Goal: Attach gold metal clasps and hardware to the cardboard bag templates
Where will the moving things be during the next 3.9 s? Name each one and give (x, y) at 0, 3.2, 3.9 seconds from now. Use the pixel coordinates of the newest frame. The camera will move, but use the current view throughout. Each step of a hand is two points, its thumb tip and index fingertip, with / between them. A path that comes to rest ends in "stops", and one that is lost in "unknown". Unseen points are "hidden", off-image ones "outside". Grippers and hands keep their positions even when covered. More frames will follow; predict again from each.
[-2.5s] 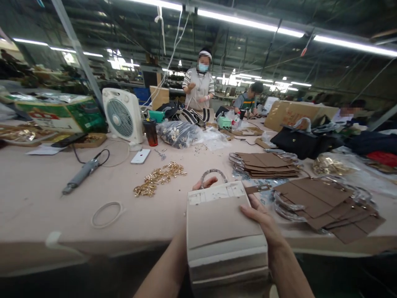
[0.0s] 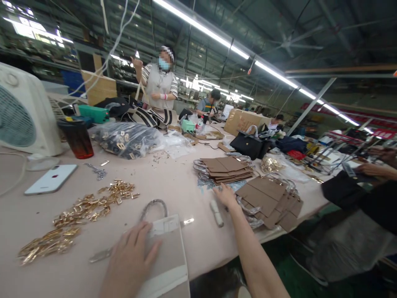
right hand: (215, 189)/(221, 184) (216, 182)/(214, 177) (214, 200)/(210, 188)

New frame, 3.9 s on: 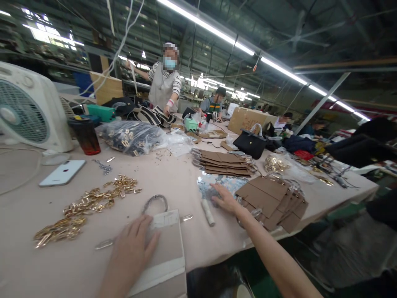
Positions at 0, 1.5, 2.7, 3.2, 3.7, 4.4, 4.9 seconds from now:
left hand: (156, 232)/(152, 218) (155, 245)/(150, 227) (157, 234)/(152, 219) (156, 233)/(152, 218) (156, 233)/(153, 219) (168, 228)/(174, 217) (176, 219)/(175, 218)
right hand: (213, 197)/(209, 185) (153, 231)/(153, 231) (153, 225)/(151, 227) (153, 226)/(151, 228) (156, 223)/(155, 220) (215, 210)/(214, 210) (221, 188)/(219, 188)

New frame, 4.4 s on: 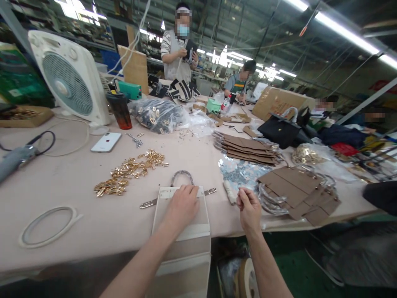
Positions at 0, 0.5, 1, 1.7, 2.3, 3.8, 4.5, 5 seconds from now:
small silver backing plate: hidden hidden (233, 165) (225, 168) (196, 192) (195, 198) stops
square silver backing plate: hidden hidden hidden hidden hidden (231, 166) (171, 190) (170, 194)
left hand: (194, 200)/(199, 191) (201, 193)/(199, 193) (200, 192)/(200, 194) (203, 204)/(199, 191) (203, 201)/(198, 192) (192, 205)/(196, 187) (168, 201)/(169, 195) (170, 205)/(168, 193)
right hand: (240, 191)/(238, 192) (245, 172)/(242, 172) (234, 168)/(230, 167) (224, 168)/(223, 168) (199, 191)/(195, 192) (232, 166)/(232, 165) (170, 186)/(171, 188) (169, 189)/(170, 191)

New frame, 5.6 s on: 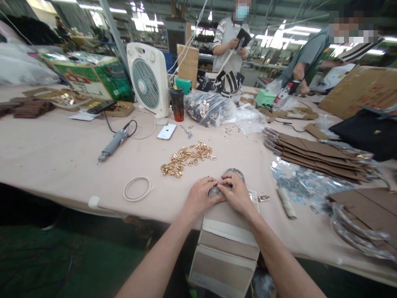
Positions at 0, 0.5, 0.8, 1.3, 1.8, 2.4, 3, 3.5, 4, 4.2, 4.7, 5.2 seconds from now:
tape-wrapped cylindrical pressing tool: (287, 203) (287, 203) (287, 203) (294, 194) (265, 187) (257, 191) (272, 203) (258, 194) (265, 194) (257, 193) (275, 189) (250, 182)
square silver backing plate: (218, 187) (236, 192) stops
left hand: (225, 199)/(222, 183) (224, 198)/(221, 182) (226, 196)/(233, 186) (252, 213)/(256, 201) (253, 211)/(256, 202) (252, 212)/(253, 200) (254, 212)/(252, 193) (255, 214)/(252, 193) (255, 214)/(251, 192) (255, 214)/(251, 192) (240, 200)/(240, 190) (237, 196)/(238, 191)
right hand: (219, 185)/(219, 186) (231, 182)/(230, 175) (300, 187)/(298, 183) (301, 184)/(291, 181) (278, 168)/(270, 177) (259, 176)/(257, 188) (280, 193)/(274, 204) (264, 178)/(259, 189) (274, 173)/(269, 186) (266, 175)/(262, 188) (291, 171)/(283, 181) (256, 163)/(252, 173)

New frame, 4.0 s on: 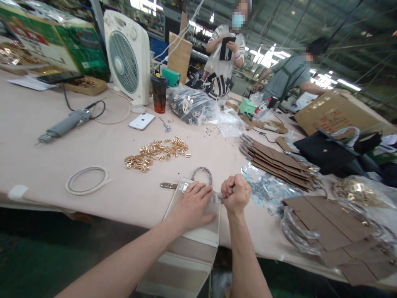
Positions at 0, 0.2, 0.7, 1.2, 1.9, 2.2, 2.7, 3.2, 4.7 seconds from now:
tape-wrapped cylindrical pressing tool: (226, 195) (220, 193) (236, 191) (215, 182) (208, 182) (205, 186) (225, 194) (214, 190) (203, 187)
left hand: (216, 215)/(216, 192) (216, 214)/(216, 192) (203, 200)/(205, 190) (202, 196)/(204, 191) (202, 194)/(203, 189) (202, 194)/(204, 191) (203, 192)/(204, 189) (201, 189)/(205, 186) (200, 194)/(204, 189)
right hand: (238, 175)/(232, 187) (230, 176)/(225, 188) (251, 174)/(244, 184) (223, 164)/(218, 174) (217, 164)/(213, 175) (211, 171)/(207, 183) (237, 182)/(231, 193) (222, 181)/(217, 191) (213, 177)/(210, 187)

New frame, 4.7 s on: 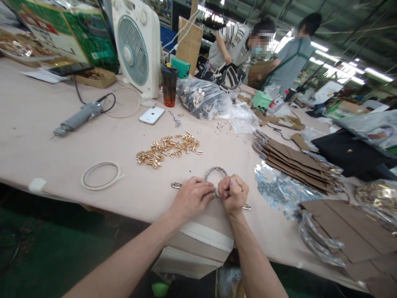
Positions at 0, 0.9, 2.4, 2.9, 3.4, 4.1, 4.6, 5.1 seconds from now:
tape-wrapped cylindrical pressing tool: (223, 191) hidden (263, 187) (263, 187) (263, 187) (259, 178) (232, 192) (225, 193)
right hand: (232, 179)/(227, 190) (237, 176)/(238, 177) (222, 202)/(217, 195) (223, 206)/(220, 196) (222, 204)/(220, 194) (255, 180)/(254, 177) (241, 178)/(237, 190) (228, 184)/(226, 197)

